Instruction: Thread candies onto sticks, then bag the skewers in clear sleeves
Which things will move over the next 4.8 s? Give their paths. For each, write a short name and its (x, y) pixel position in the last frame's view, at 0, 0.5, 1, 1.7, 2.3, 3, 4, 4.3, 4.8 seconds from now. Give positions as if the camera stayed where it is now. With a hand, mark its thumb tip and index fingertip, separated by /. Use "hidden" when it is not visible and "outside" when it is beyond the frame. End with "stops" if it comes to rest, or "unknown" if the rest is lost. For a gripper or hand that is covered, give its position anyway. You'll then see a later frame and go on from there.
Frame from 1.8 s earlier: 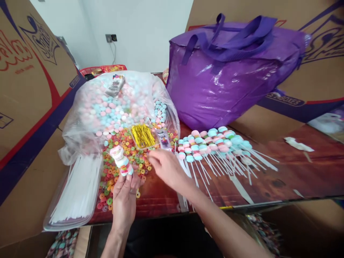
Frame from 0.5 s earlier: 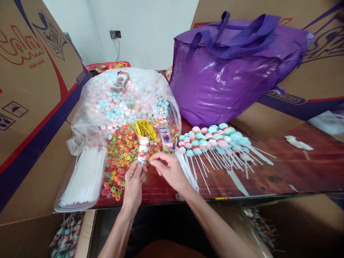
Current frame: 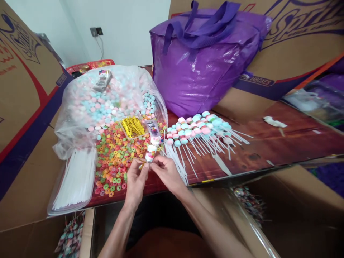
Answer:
bagged marshmallow skewer: (152, 150) (158, 156) (159, 154) (168, 155) (196, 168) hidden hidden hidden hidden
gold twist tie: (144, 164) (154, 173) (155, 168) (170, 177) (202, 193) hidden hidden hidden hidden
clear printed candy sleeve: hidden hidden hidden hidden hidden (161, 128) (159, 164) (152, 161) (147, 155)
left hand: (147, 163)/(146, 165) (153, 171)/(154, 172) (157, 167)/(156, 166) (156, 157)/(171, 165) (194, 175)/(194, 174) (171, 145)/(174, 144) (154, 159)/(153, 162) (146, 156)/(142, 158) (139, 152)/(140, 155)
right hand: (149, 163)/(152, 168) (156, 169)/(159, 171) (158, 166)/(160, 171) (176, 170)/(172, 175) (203, 187)/(200, 189) (191, 166)/(186, 162) (168, 161)/(171, 175) (176, 151)/(174, 164) (179, 149)/(175, 151)

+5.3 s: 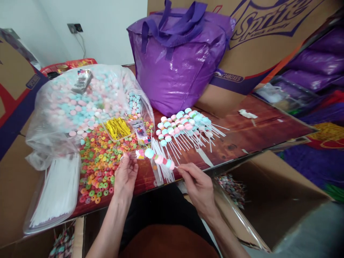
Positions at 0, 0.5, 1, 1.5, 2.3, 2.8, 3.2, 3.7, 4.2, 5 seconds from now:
clear printed candy sleeve: (135, 154) (137, 158) (138, 157) (140, 158) (137, 156) (111, 156) (106, 154) (106, 151) (106, 152) (103, 152)
pastel marshmallow skewer: (160, 159) (155, 166) (149, 164) (145, 161) (136, 156) (109, 156) (101, 154) (100, 151) (100, 153) (97, 153)
left hand: (127, 152)/(129, 155) (134, 154)/(132, 154) (144, 158)/(143, 155) (144, 157)/(143, 155) (148, 162)/(149, 161) (123, 167)/(127, 160) (109, 166)/(112, 167) (109, 164)/(112, 167) (108, 164)/(106, 166) (107, 164)/(104, 167)
right hand: (181, 170)/(176, 171) (176, 172)/(172, 177) (168, 174)/(163, 179) (158, 173)/(157, 181) (154, 175)/(158, 185) (128, 166)/(131, 180) (121, 128)/(122, 129) (127, 126)/(125, 128) (128, 126)/(123, 127) (121, 128)/(118, 129)

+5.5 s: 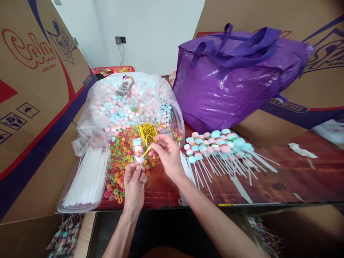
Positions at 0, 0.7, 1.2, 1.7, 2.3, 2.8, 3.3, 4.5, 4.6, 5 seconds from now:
clear printed candy sleeve: (138, 150) (159, 153) (162, 160) (170, 162) (177, 163) (195, 179) hidden hidden hidden hidden
pastel marshmallow skewer: (138, 152) (159, 153) (162, 161) (169, 164) (177, 165) (195, 181) hidden hidden hidden hidden
gold twist tie: (147, 151) (160, 170) (160, 179) (164, 178) (176, 184) (200, 193) hidden hidden hidden hidden
clear printed candy sleeve: hidden hidden hidden hidden hidden hidden (172, 135) (174, 175) (174, 173) (171, 170)
left hand: (141, 166)/(137, 167) (161, 172)/(158, 170) (161, 178)/(155, 180) (167, 179)/(164, 177) (173, 177)/(173, 177) (192, 187)/(192, 190) (179, 150)/(181, 147) (173, 169)/(167, 174) (170, 169)/(167, 172) (165, 163)/(159, 166)
right hand: (151, 144)/(153, 140) (163, 170)/(163, 173) (164, 174)/(163, 178) (168, 176)/(168, 181) (179, 185)/(171, 185) (208, 193)/(200, 195) unknown

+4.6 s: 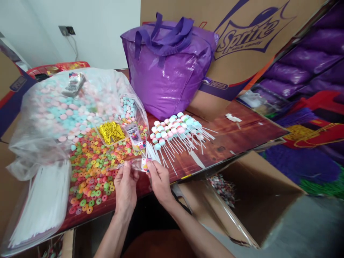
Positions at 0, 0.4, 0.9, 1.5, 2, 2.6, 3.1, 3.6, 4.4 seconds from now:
clear printed candy sleeve: (136, 165) (134, 163) (127, 159) (128, 159) (127, 161) (129, 161) (128, 162) (129, 161) (125, 162)
pastel marshmallow skewer: hidden (159, 136) (156, 143) (152, 165) (152, 164) (151, 168) (152, 168) (150, 168) (144, 171)
left hand: (130, 162)/(130, 166) (126, 159)/(123, 163) (118, 157)/(119, 161) (118, 158)/(118, 161) (119, 158)/(118, 161) (118, 158)/(119, 162) (118, 159)/(118, 161) (118, 158)/(118, 163) (131, 159)/(131, 159)
right hand: (149, 162)/(151, 175) (165, 146)/(163, 152) (172, 153)/(169, 156) (173, 172)/(170, 175) (172, 172)/(170, 174) (172, 177)/(169, 178) (172, 175)/(170, 177) (170, 179)/(167, 180) (163, 179)/(161, 181)

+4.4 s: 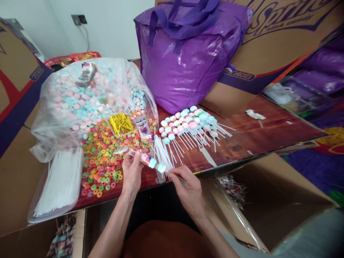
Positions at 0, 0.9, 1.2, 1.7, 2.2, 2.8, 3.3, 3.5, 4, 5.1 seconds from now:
pastel marshmallow skewer: (153, 163) (147, 162) (147, 162) (146, 160) (144, 160) (144, 156) (144, 160) (142, 157) (141, 153) (139, 158)
left hand: (139, 150)/(140, 150) (138, 151)/(141, 150) (138, 151)/(141, 150) (138, 150)/(141, 149) (145, 154)/(147, 156) (147, 155)/(153, 156) (135, 150)/(138, 149) (140, 152)/(143, 152) (144, 154)/(144, 153) (136, 151)/(138, 152)
right hand: (172, 173)/(169, 175) (160, 173)/(160, 180) (159, 173)/(159, 180) (159, 172)/(157, 180) (154, 171)/(152, 177) (157, 170)/(151, 171) (157, 172)/(155, 178) (154, 168)/(153, 176) (154, 166)/(149, 169) (154, 166)/(149, 169)

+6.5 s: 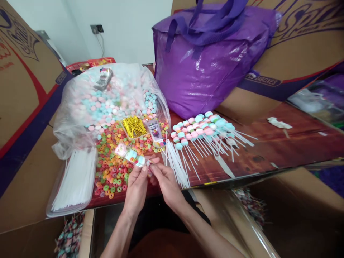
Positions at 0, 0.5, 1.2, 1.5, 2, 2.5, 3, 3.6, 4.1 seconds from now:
clear printed candy sleeve: (131, 156) (116, 150) (125, 146) (142, 148) (154, 148) (154, 154) (165, 155) (174, 151) (193, 181)
pastel marshmallow skewer: (132, 156) (117, 151) (126, 148) (142, 149) (154, 150) (154, 155) (164, 156) (174, 153) (194, 182)
gold twist tie: hidden hidden (141, 126) (142, 167) (153, 167) (153, 173) (160, 171) (172, 170) hidden
left hand: (147, 166)/(149, 159) (122, 162)/(125, 164) (129, 161)/(130, 163) (143, 163)/(139, 165) (153, 167)/(150, 170) (154, 169)/(152, 172) (160, 170)/(158, 170) (176, 170)/(170, 170) (187, 170)/(193, 185)
right hand: (149, 166)/(148, 175) (138, 126)/(135, 129) (138, 132)/(141, 133) (147, 163)/(151, 164) (156, 165)/(155, 168) (156, 169)/(156, 172) (165, 169)/(163, 175) (175, 171)/(169, 174) (205, 178)/(202, 183)

